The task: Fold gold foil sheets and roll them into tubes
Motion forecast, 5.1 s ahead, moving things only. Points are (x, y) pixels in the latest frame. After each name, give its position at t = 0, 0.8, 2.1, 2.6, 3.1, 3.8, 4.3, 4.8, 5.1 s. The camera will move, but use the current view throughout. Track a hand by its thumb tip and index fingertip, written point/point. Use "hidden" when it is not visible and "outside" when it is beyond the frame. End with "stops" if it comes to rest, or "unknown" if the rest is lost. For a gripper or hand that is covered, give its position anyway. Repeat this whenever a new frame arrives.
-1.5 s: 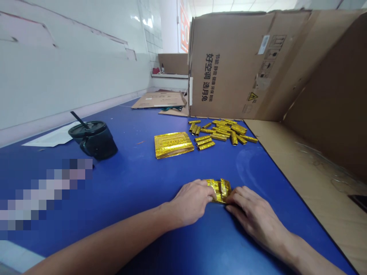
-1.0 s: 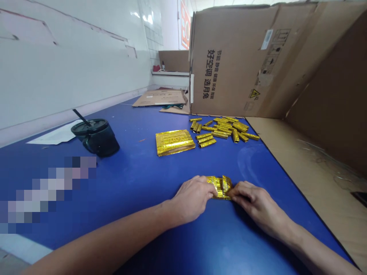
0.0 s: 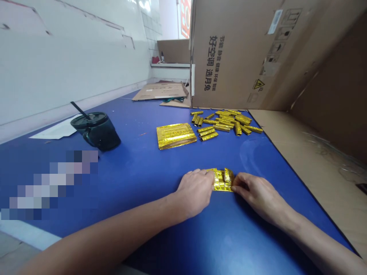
gold foil sheet: (219, 180) (220, 180) (220, 180) (220, 181) (220, 180) (222, 185) (225, 189) (222, 193) (223, 197)
left hand: (211, 185)/(211, 184) (213, 192)/(214, 193) (217, 190)/(217, 192) (218, 191)/(221, 192) (214, 185)/(218, 186) (213, 178)/(217, 183) (215, 183)/(214, 184) (216, 187)/(214, 187) (216, 190)/(215, 191)
right hand: (236, 185)/(236, 190) (236, 190)/(232, 195) (232, 189)/(227, 193) (232, 191)/(223, 194) (233, 187)/(223, 184) (231, 180)/(228, 187) (232, 185)/(232, 192) (234, 184)/(230, 192) (233, 186)/(228, 185)

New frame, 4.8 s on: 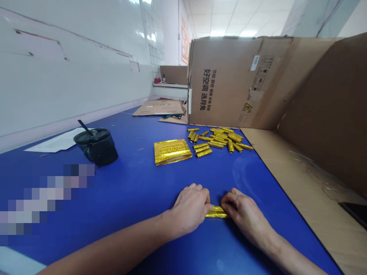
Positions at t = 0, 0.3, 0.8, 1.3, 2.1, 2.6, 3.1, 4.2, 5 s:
gold foil sheet: (216, 212) (216, 216) (223, 206) (229, 241) (225, 260) (221, 253) (220, 239) (221, 211) (226, 216)
left hand: (209, 205)/(207, 204) (209, 208)/(208, 209) (211, 203)/(214, 203) (228, 239)/(222, 238) (227, 243)/(222, 248) (223, 240)/(222, 241) (217, 227)/(216, 232) (209, 204)/(212, 210) (221, 203)/(224, 210)
right hand: (227, 202)/(223, 210) (226, 204)/(221, 203) (233, 198)/(233, 210) (235, 217)/(240, 231) (229, 226)/(233, 239) (227, 223)/(228, 235) (225, 214)/(229, 227) (232, 202)/(232, 214) (228, 209)/(234, 231)

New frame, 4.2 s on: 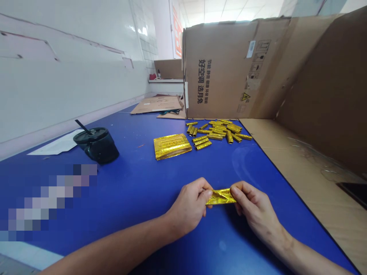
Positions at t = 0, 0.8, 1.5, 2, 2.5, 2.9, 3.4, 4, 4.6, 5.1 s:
gold foil sheet: (221, 197) (226, 201) (226, 181) (214, 180) (213, 181) (214, 179) (213, 180) (215, 179) stops
left hand: (209, 191)/(212, 197) (220, 190)/(223, 196) (222, 177)/(221, 178) (212, 186)/(210, 187) (219, 203)/(216, 189) (223, 214)/(218, 191) (224, 211)/(217, 189) (204, 187)/(209, 183) (242, 217)/(227, 176) (218, 224)/(213, 184)
right hand: (230, 188)/(231, 199) (227, 194)/(234, 214) (230, 182)/(226, 190) (221, 179)/(213, 177) (221, 189)/(213, 178) (218, 193)/(206, 181) (219, 182)/(212, 174) (226, 202)/(220, 182) (230, 204)/(219, 180) (226, 192)/(221, 173)

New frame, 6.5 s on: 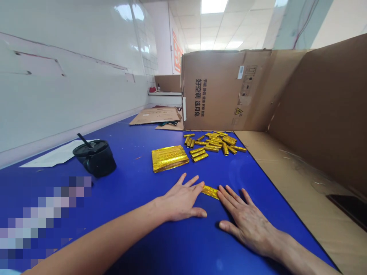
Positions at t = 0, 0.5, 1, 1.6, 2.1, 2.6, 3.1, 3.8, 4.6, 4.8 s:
left hand: (209, 217)/(206, 186) (226, 227)/(217, 189) (218, 236)/(209, 193) (217, 232)/(208, 192) (211, 219)/(205, 186) (229, 232)/(222, 191) (218, 227)/(209, 194) (224, 235)/(211, 199) (235, 229)/(226, 186) (220, 216)/(215, 185)
right hand: (221, 223)/(216, 192) (221, 219)/(216, 191) (214, 205)/(217, 184) (223, 211)/(222, 187) (222, 227)/(217, 195) (218, 231)/(211, 197) (223, 205)/(218, 191) (215, 217)/(210, 191) (221, 217)/(214, 192) (221, 209)/(215, 193)

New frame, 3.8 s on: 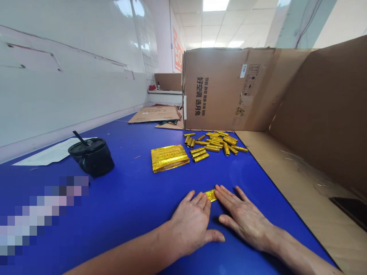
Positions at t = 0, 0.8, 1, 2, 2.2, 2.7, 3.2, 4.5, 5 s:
gold foil sheet: (210, 196) (213, 188) (217, 191) (213, 197) (216, 195) stops
left hand: (227, 241)/(213, 202) (239, 233)/(228, 189) (222, 220)/(217, 187) (230, 250)/(217, 204) (223, 240)/(215, 202) (238, 228)/(224, 191) (219, 227)/(211, 191) (216, 219)/(208, 190) (229, 227)/(221, 192)
right hand: (217, 221)/(212, 193) (223, 221)/(215, 194) (223, 213)/(217, 195) (222, 211)/(218, 190) (223, 215)/(222, 191) (223, 228)/(220, 195) (222, 222)/(221, 195) (221, 231)/(220, 198) (222, 230)/(219, 197)

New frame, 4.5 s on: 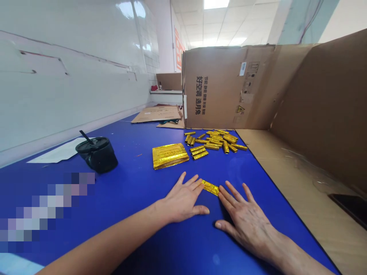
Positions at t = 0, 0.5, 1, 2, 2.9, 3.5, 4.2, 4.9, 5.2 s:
gold foil sheet: (210, 188) (212, 188) (217, 194) (214, 198) (216, 202) (218, 202) (218, 210) (217, 201) (215, 199)
left hand: (211, 212)/(206, 185) (224, 219)/(218, 187) (232, 255)/(218, 205) (211, 207)/(210, 195) (210, 199)/(212, 204) (209, 199)/(210, 201) (211, 203)/(213, 211) (204, 191)/(207, 199) (204, 190)/(206, 198)
right hand: (216, 223)/(217, 193) (217, 222)/(216, 192) (222, 203)/(221, 186) (226, 203)/(219, 199) (224, 199)/(223, 206) (226, 196)/(224, 204) (220, 208)/(218, 217) (223, 204)/(227, 213) (225, 203)/(227, 213)

